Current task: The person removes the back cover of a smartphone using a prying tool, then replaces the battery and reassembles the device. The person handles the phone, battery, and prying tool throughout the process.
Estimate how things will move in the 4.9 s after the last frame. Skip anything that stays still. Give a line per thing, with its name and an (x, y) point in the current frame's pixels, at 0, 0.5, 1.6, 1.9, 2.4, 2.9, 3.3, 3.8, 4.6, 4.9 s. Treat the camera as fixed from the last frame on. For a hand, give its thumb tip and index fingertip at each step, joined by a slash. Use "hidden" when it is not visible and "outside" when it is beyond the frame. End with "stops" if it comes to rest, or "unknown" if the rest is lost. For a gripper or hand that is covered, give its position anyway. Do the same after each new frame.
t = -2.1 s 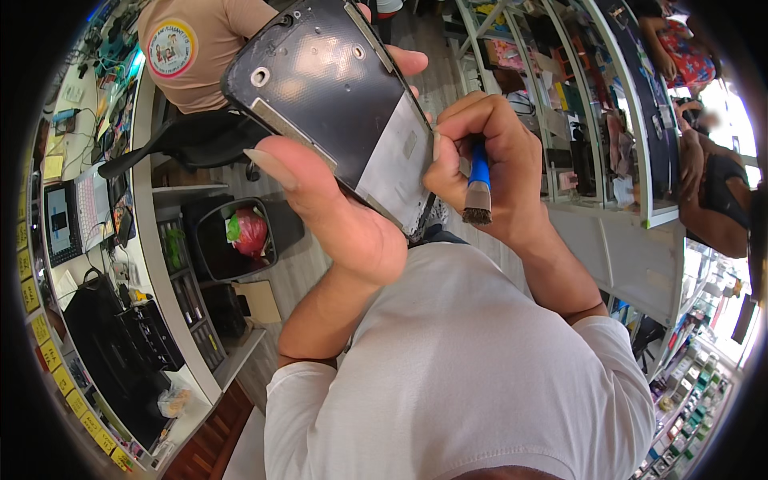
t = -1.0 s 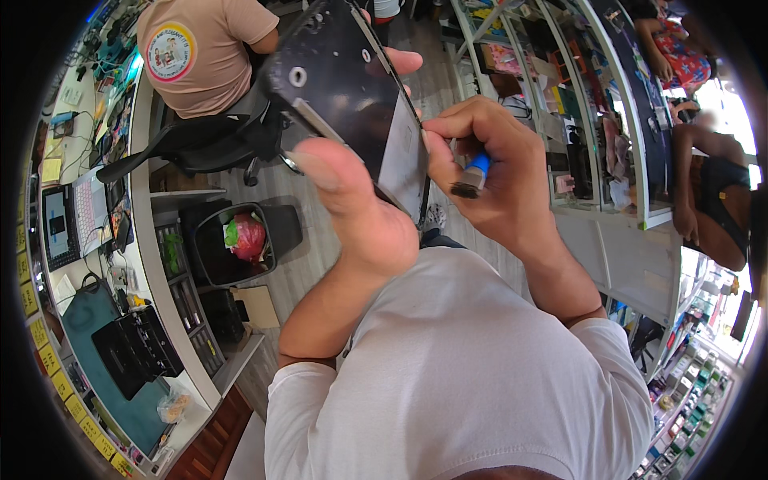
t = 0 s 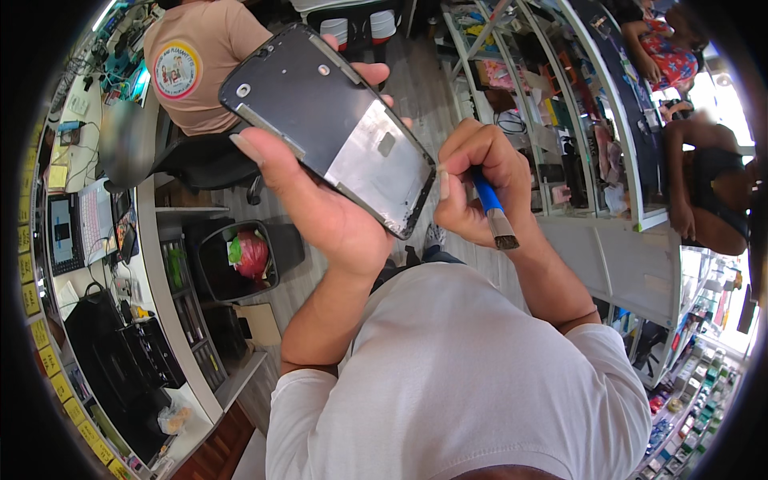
black and silver phone chassis: (332, 127) (381, 123) (319, 143) (329, 126) (320, 112) (347, 114) (334, 116) (313, 121) (333, 125) (325, 129)
blue double-ended brush: (487, 196) (472, 175) (469, 196) (483, 194) (511, 190) (467, 178) (462, 182) (486, 198) (466, 179) (485, 172)
left hand: (222, 150)/(305, 54) (287, 132)/(351, 51) (223, 166)/(306, 63) (228, 144)/(314, 53) (213, 133)/(301, 42) (258, 162)/(340, 48) (248, 154)/(333, 49) (209, 134)/(307, 42) (228, 152)/(328, 51) (222, 139)/(314, 48)
right hand: (436, 186)/(452, 169) (432, 164)/(435, 143) (420, 189)/(435, 169) (435, 185)/(452, 170) (460, 163)/(462, 171) (428, 163)/(435, 148) (423, 170)/(439, 158) (440, 185)/(454, 176) (426, 175)/(433, 157) (434, 159)/(442, 153)

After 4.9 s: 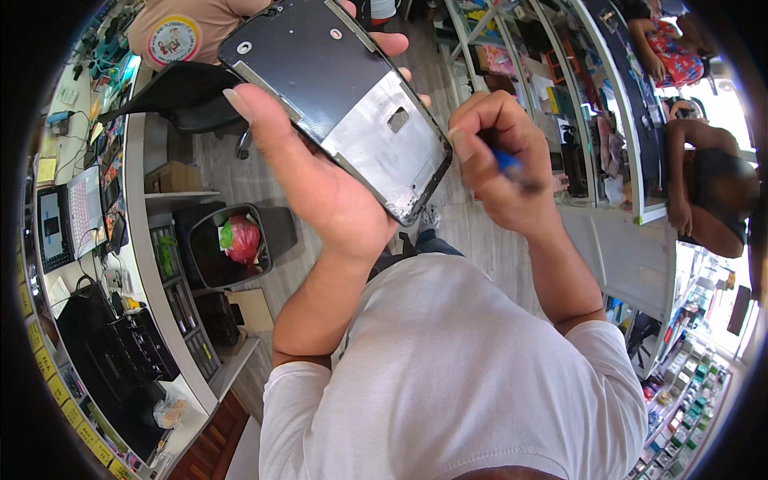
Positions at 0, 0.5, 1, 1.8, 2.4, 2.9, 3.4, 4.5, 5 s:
black and silver phone chassis: (340, 102) (331, 106) (341, 109) (359, 105) (315, 92) (336, 113) (339, 116) (353, 123) (334, 124)
blue double-ended brush: (505, 160) (501, 163) (513, 155) (481, 170) (487, 163) (535, 153) (517, 159) (498, 162) (475, 123)
left hand: (218, 110)/(329, 13) (206, 122)/(323, 13) (221, 141)/(343, 32) (288, 182)/(417, 41) (207, 135)/(307, 14) (241, 72)/(350, 28) (244, 42)/(352, 25) (260, 47)/(353, 32) (243, 51)/(334, 30)
right hand: (452, 143)/(461, 136) (446, 141)/(437, 129) (452, 139)/(467, 139) (437, 145)/(445, 132) (443, 140)/(455, 138) (531, 109)/(479, 124) (460, 167)/(457, 147) (431, 144)/(426, 138) (408, 147)/(414, 139)

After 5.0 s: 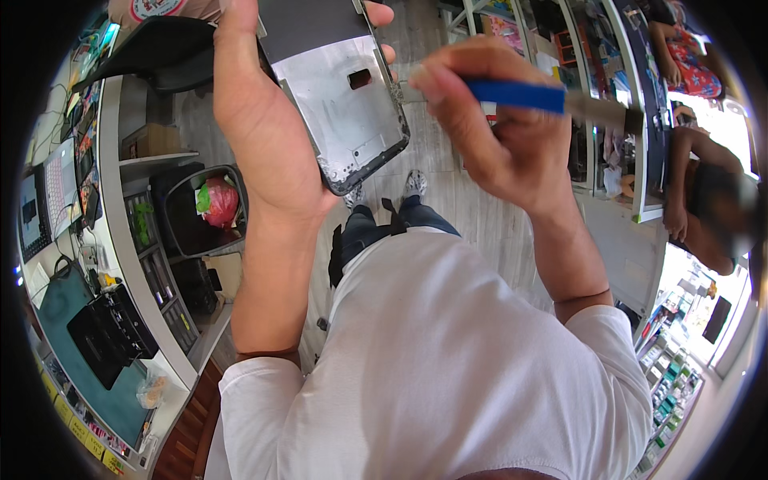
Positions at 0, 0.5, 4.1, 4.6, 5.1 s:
black and silver phone chassis: (334, 74) (333, 60) hidden hidden (271, 69)
blue double-ended brush: (516, 96) (511, 120) (457, 84) (492, 90) (546, 88)
right hand: (428, 112)/(435, 103) (442, 110)/(444, 112) (427, 96)/(457, 91) (433, 98)/(438, 85) (552, 69)/(504, 73)

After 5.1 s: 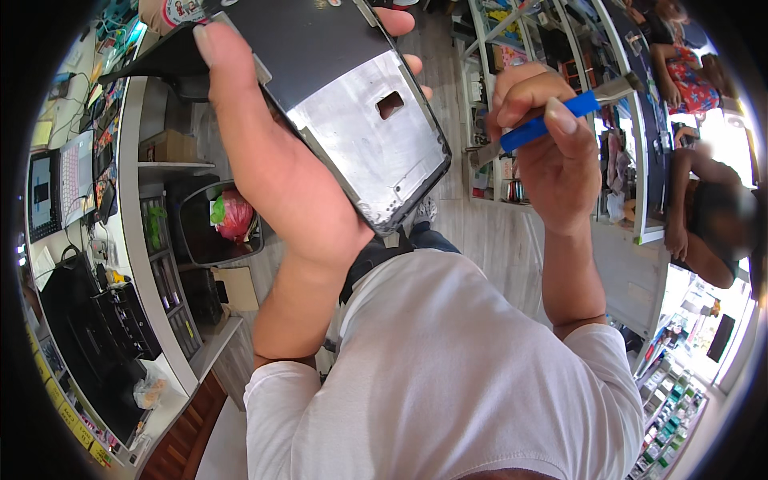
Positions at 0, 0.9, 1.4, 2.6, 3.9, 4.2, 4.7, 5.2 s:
black and silver phone chassis: (342, 94) (379, 99) (381, 96) (367, 98) (331, 102) (346, 98) (358, 48) (321, 87)
blue double-ended brush: (550, 121) (552, 188) (523, 192) (501, 180) (546, 146) (497, 132) (453, 125) (463, 121)
left hand: (175, 21)/outside outside (259, 2)/outside (268, 9)/(369, 4) (227, 38)/(330, 6) (195, 18)/outside (305, 76)/(384, 42) (221, 109)/(312, 18)
right hand: (555, 105)/(516, 109) (503, 164)/(491, 145) (479, 165)/(468, 148) (450, 157)/(455, 143) (511, 145)/(502, 153) (458, 141)/(443, 138) (412, 142)/(438, 139) (405, 136)/(426, 123)

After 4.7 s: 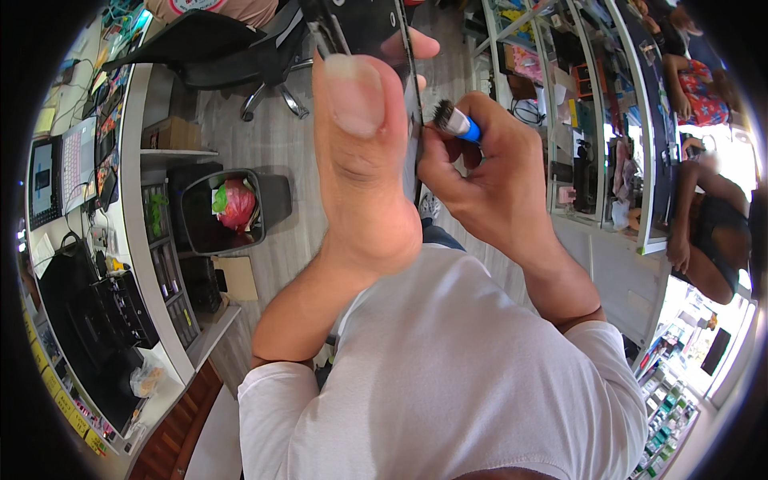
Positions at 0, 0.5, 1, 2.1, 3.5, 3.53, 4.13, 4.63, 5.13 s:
black and silver phone chassis: (378, 46) (336, 86) (315, 83) (302, 126) (448, 95) (458, 90) (398, 66) (149, 198) (110, 241)
blue double-ended brush: (468, 130) (472, 124) (494, 122) (573, 68) (674, 157) (683, 162) hidden hidden hidden
left hand: (320, 75)/(405, 40) (226, 107)/(328, 10) (169, 117)/outside (156, 145)/(357, 33) (395, 27)/(459, 34) (407, 27)/(466, 37) (323, 42)/(384, 13) (117, 232)/(135, 168) (96, 277)/(97, 236)
right hand: (425, 145)/(451, 142) (418, 137)/(440, 125) (432, 144)/(456, 124) (474, 88)/(468, 73) (634, 155)/(637, 142) (644, 161)/(649, 151) (659, 102)/(657, 94) (204, 64)/(210, 62) (96, 87)/(114, 79)

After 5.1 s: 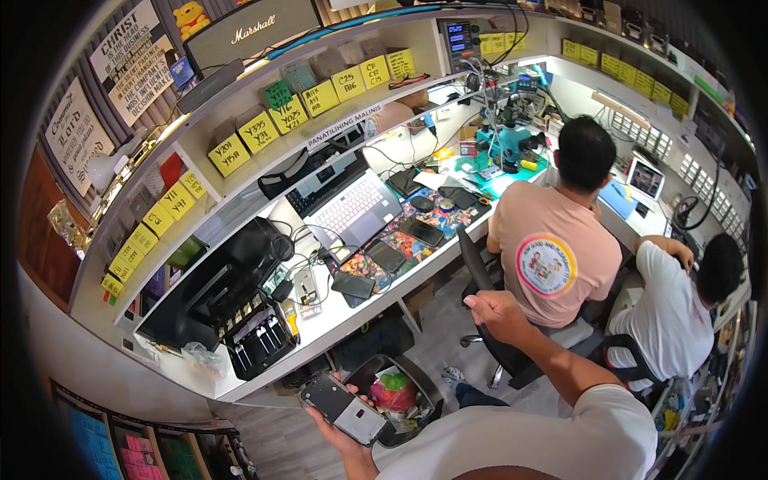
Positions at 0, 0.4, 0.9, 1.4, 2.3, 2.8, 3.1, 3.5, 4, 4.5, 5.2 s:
black and silver phone chassis: (344, 409) (329, 353) (335, 332) (529, 369) hidden hidden hidden hidden hidden hidden hidden
left hand: (305, 407)/(333, 376) (289, 351)/(321, 321) (298, 321)/(332, 294) (507, 335)/(554, 335) unknown
right hand: (467, 303)/(479, 317) (439, 273)/(450, 288) (475, 304)/(482, 308) (675, 456)/(670, 456) unknown

